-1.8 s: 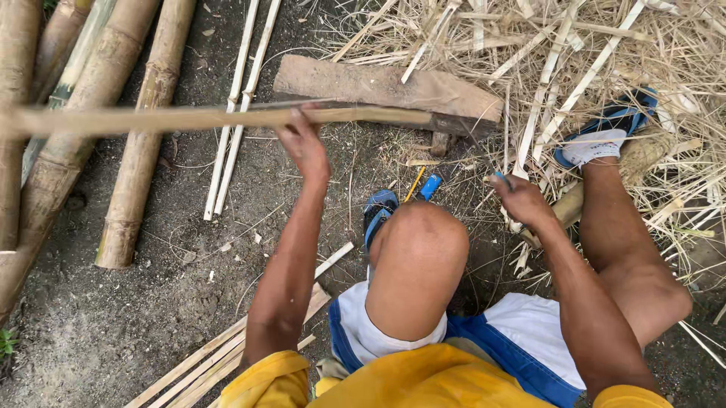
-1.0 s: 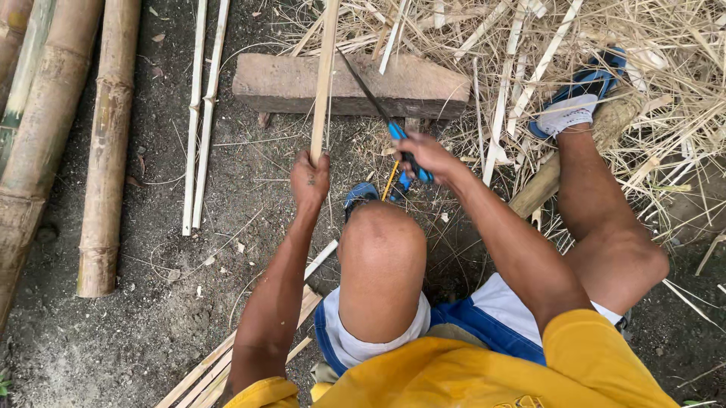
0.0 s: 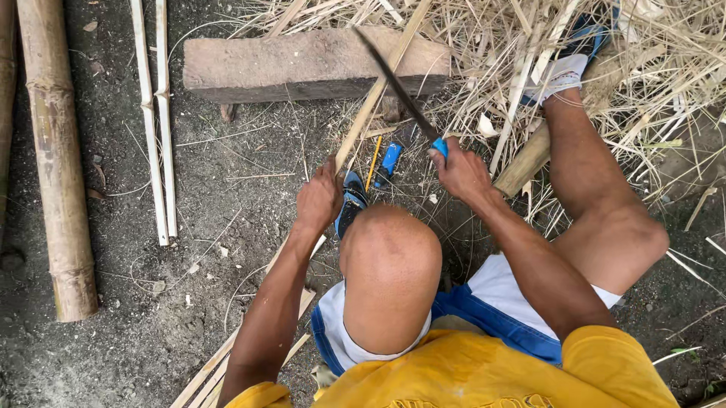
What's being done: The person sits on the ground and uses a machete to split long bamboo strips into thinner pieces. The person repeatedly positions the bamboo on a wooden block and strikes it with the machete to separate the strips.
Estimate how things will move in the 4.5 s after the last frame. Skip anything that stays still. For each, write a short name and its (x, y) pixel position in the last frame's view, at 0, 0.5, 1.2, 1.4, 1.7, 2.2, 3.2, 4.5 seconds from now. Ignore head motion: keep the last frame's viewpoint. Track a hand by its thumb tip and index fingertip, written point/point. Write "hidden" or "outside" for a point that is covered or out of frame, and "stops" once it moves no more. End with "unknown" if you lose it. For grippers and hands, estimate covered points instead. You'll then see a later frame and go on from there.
machete with blue handle: (405, 100) (343, 144) (433, 53) (319, 202) (317, 194) (331, 168) (383, 83) (459, 40)
thin tan bamboo strip: (380, 85) (354, 124) (358, 152) (357, 141) (344, 145) (346, 144) (350, 147) (351, 154)
left hand: (341, 172)/(331, 157) (313, 223)/(309, 226) (305, 257)/(309, 262) (327, 219)/(330, 232) (316, 222)/(316, 233) (323, 214)/(313, 215) (314, 234)/(315, 235) (303, 244)/(301, 244)
right hand: (429, 157)/(443, 155) (406, 156)/(425, 146) (444, 101)/(471, 100) (388, 201)/(406, 184) (386, 189)/(401, 169) (393, 193)/(412, 177) (416, 140)/(439, 137) (453, 90)/(480, 91)

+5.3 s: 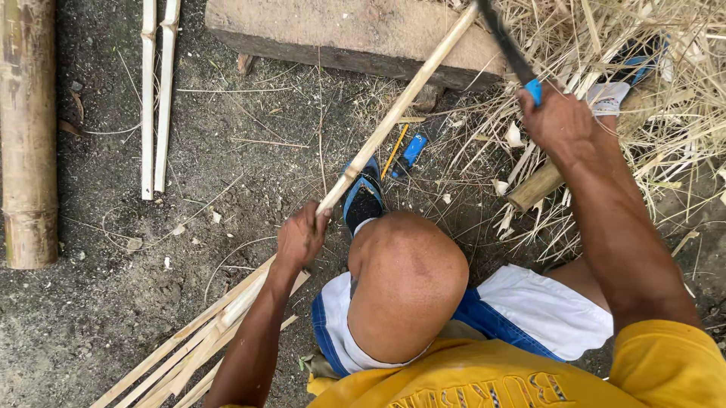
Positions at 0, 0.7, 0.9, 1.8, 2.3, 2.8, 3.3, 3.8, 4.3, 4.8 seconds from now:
machete with blue handle: (504, 40) (501, 48) (418, 82) (453, 66) (484, 51) (507, 51) (383, 104) (358, 162) (523, 39) (413, 74)
thin tan bamboo strip: (383, 128) (387, 129) (387, 127) (374, 127) (375, 137) (374, 137) (377, 137) (374, 138) (358, 142) (362, 141)
left hand: (328, 210)/(318, 208) (323, 220)/(318, 219) (329, 198)/(326, 202) (375, 135)/(368, 117) (351, 186)/(341, 161) (323, 209)/(318, 201) (362, 170)/(365, 190) (338, 201)/(340, 217) (311, 216)/(309, 236) (323, 209)/(319, 212)
right hand: (512, 96)/(532, 114) (498, 102)/(518, 108) (458, 140)/(480, 129) (469, 131)/(488, 132) (500, 102)/(516, 110) (519, 102)/(531, 112) (425, 161)/(447, 154) (439, 149)/(454, 125) (526, 95)/(534, 107) (466, 130)/(487, 124)

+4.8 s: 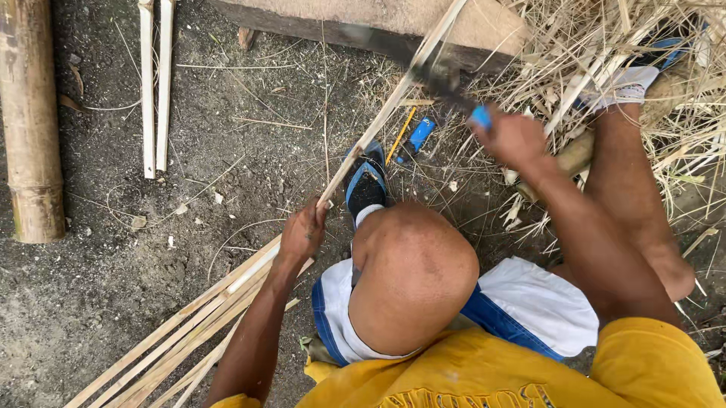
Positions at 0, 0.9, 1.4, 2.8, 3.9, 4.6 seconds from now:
machete with blue handle: (422, 70) (480, 47) (429, 75) (397, 175) (369, 147) (480, 60)
left hand: (327, 203)/(324, 206) (323, 206)/(315, 205) (374, 169)/(356, 163) (318, 208)/(310, 203) (345, 178)/(342, 171) (309, 214)/(306, 195)
right hand: (474, 128)/(495, 123) (516, 95)/(532, 103) (459, 143)/(471, 142) (476, 164)/(494, 151) (434, 172)/(454, 158) (502, 119)/(525, 116)

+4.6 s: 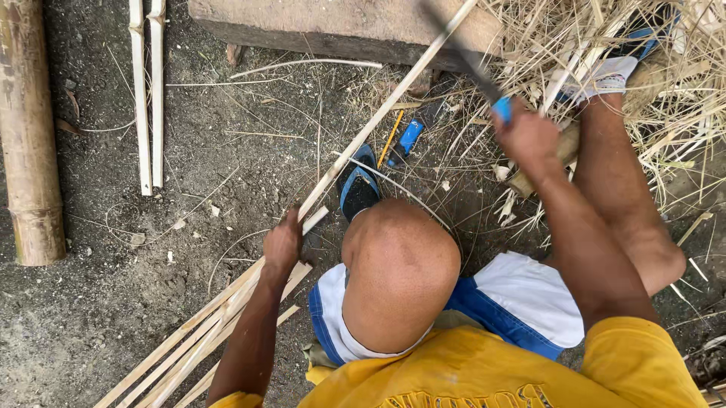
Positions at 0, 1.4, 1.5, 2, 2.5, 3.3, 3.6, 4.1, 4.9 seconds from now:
machete with blue handle: (463, 57) (286, 131) (276, 133) (253, 136) (250, 118) (440, 64) (386, 111) (354, 157) (360, 137)
thin tan bamboo strip: (357, 142) (162, 397) (162, 397) (162, 397) (162, 397) hidden hidden hidden hidden
pale bamboo strip with nodes: (157, 62) (157, 62) (157, 62) (129, 95) (117, 69) (446, 77) (464, 78) (448, 85) (446, 94)
left hand: (303, 218)/(299, 200) (304, 225)/(302, 218) (279, 210)/(278, 203) (200, 161)/(170, 155) (196, 167)/(195, 169) (384, 150)/(388, 153) (395, 153)/(402, 165) (377, 175)/(382, 189) (366, 194)/(369, 211)
right hand: (488, 115)/(512, 110) (343, 163)/(356, 149) (330, 165)/(344, 152) (304, 167)/(319, 159) (312, 162)/(324, 151) (481, 135)/(496, 117) (445, 158)/(461, 140) (437, 169)/(457, 156) (450, 132)/(470, 120)

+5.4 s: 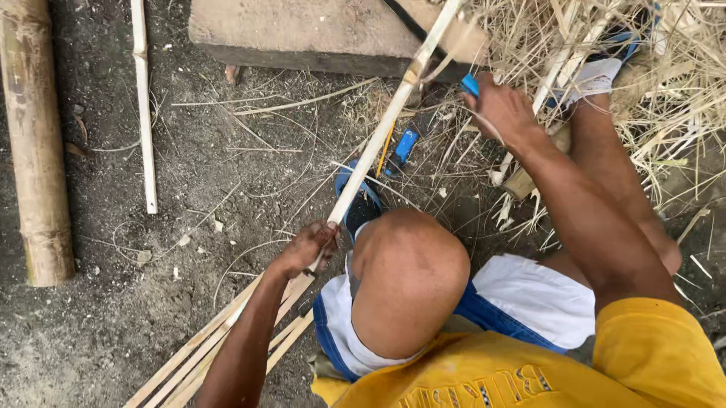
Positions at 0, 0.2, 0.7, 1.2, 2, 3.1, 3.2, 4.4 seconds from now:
machete with blue handle: (425, 40) (413, 49) (396, 68) (437, 47) (413, 47) (426, 52) (421, 50) (360, 139)
pale bamboo strip with nodes: (391, 113) (388, 123) (383, 140) (378, 165) (369, 166) (372, 162) (369, 158) (385, 153)
left hand: (334, 222)/(341, 235) (364, 168)/(373, 178) (357, 187)/(363, 197) (358, 171)/(372, 181) (349, 210)/(354, 205) (323, 228)/(333, 234) (322, 206)/(338, 214) (361, 201)/(358, 220)
right hand: (466, 93)/(484, 91) (440, 115)/(459, 112) (434, 128)/(453, 123) (471, 102)/(493, 97) (438, 117)/(462, 110) (470, 104)/(491, 99) (464, 111)/(482, 107) (445, 125)/(464, 117)

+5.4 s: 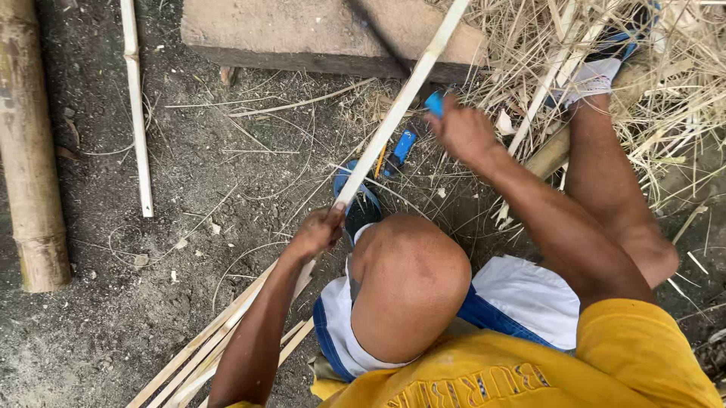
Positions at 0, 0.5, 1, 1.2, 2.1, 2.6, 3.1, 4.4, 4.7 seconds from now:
machete with blue handle: (391, 51) (500, 30) (468, 62) (455, 68) (454, 81) (442, 83) (433, 53) (371, 135) (414, 66)
pale bamboo strip with nodes: (380, 138) (358, 110) (313, 115) (313, 115) (313, 115) (315, 99) (351, 124) (387, 117) (390, 119)
thin bamboo sliver: hidden hidden (375, 97) (393, 68) (476, 17) hidden hidden hidden hidden
left hand: (340, 207)/(339, 231) (329, 185)/(324, 177) (368, 142)/(340, 112) (369, 136)/(360, 113) outside (329, 119)/(298, 92) (329, 184)/(316, 161) (345, 185)/(347, 196) (344, 183)/(338, 188)
right hand: (422, 131)/(443, 119) (494, 77)/(497, 91) (464, 133)/(464, 151) (464, 144)/(459, 152) (465, 146)/(458, 165) (464, 157)/(469, 164) (459, 128)/(472, 119) (454, 127)/(473, 110) (457, 122)/(481, 112)

